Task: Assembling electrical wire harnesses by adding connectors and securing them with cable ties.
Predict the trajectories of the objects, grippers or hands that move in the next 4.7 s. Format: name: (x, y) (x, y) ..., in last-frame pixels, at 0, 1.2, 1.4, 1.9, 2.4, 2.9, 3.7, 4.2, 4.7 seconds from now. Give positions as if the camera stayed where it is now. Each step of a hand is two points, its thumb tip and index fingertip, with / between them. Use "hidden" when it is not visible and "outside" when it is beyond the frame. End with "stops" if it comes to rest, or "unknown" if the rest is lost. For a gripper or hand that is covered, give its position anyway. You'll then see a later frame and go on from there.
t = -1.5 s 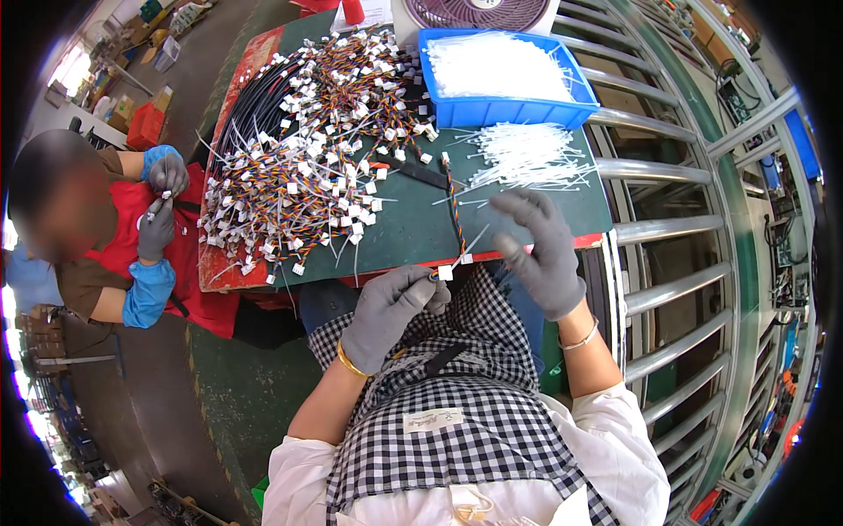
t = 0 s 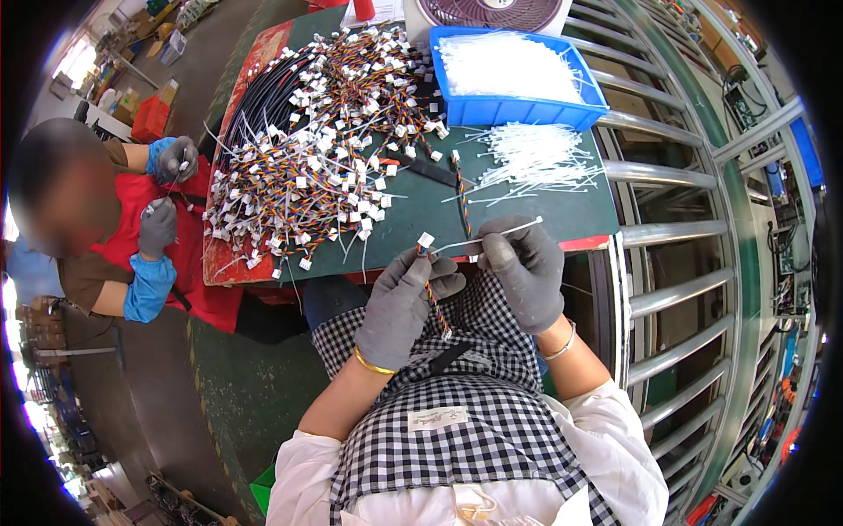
twisted multicolor wire harness with white connectors: (433, 297) (432, 299) (432, 302) (427, 305) (429, 305) (423, 305) (418, 294) (415, 293) (422, 287)
white cable tie: (487, 238) (487, 222) (486, 222) (478, 236) (472, 223) (474, 220) (481, 215) (470, 218) (468, 215)
left hand: (420, 259)/(437, 251) (435, 265)/(449, 258) (437, 268)/(449, 259) (435, 262)/(448, 253) (435, 262)/(452, 257) (436, 258)/(453, 254) (433, 254)/(447, 241) (429, 249)/(445, 248) (416, 236)/(451, 250)
right hand: (493, 242)/(487, 235) (483, 235)/(480, 232) (473, 238)/(470, 236) (456, 252)/(462, 239) (453, 246)/(459, 233) (453, 240)/(457, 228) (452, 235)/(455, 227) (447, 236)/(453, 227) (447, 244)/(450, 235)

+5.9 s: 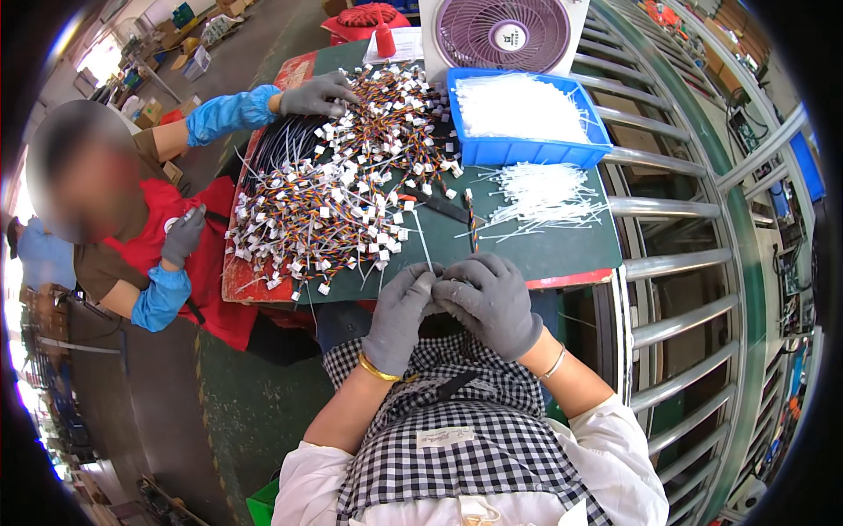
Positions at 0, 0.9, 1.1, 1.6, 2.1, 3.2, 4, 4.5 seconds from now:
twisted multicolor wire harness with white connectors: hidden (455, 322) (453, 322) (453, 325) (451, 334) (436, 317) hidden hidden
left hand: (429, 275)/(444, 270) (443, 298)/(445, 282) (447, 302)/(449, 286) (443, 302)/(447, 291) (447, 313)/(449, 297) (434, 320)/(433, 299) (379, 206)/(386, 170) (384, 206)/(375, 176)
right hand: (449, 303)/(443, 286) (454, 303)/(454, 268) (459, 300)/(455, 270) (456, 306)/(454, 270) (462, 313)/(462, 309) (461, 333)/(456, 337) (520, 271)/(520, 272) (537, 207)/(530, 185)

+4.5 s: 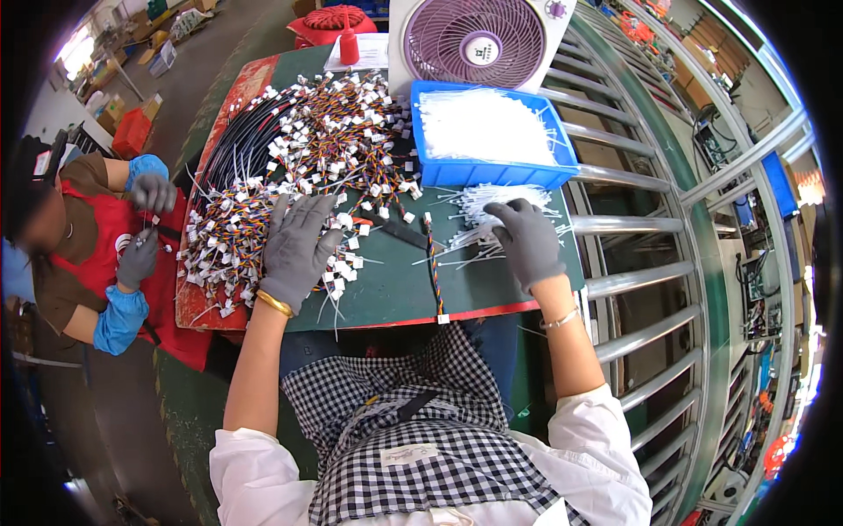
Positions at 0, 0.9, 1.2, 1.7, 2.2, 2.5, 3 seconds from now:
twisted multicolor wire harness with white connectors: (433, 268) (433, 268) (433, 268) (433, 268) (462, 275) (412, 321) (377, 364)
small bunch of white cable ties: (477, 235) (513, 179) (526, 175) (373, 159) (367, 299) (374, 295) (343, 331)
left hand: (340, 230)/(332, 197) (394, 215)/(394, 191) (507, 213)/(502, 135) (412, 152)/(420, 138) (393, 286)/(411, 283) (401, 285)/(424, 280) (372, 319)/(394, 324)
right hand: (500, 230)/(494, 208) (514, 184)/(520, 176) (535, 176)/(542, 165) (464, 298)/(461, 265) (463, 315)/(461, 289) (428, 379)/(418, 366) (476, 271)/(466, 253)

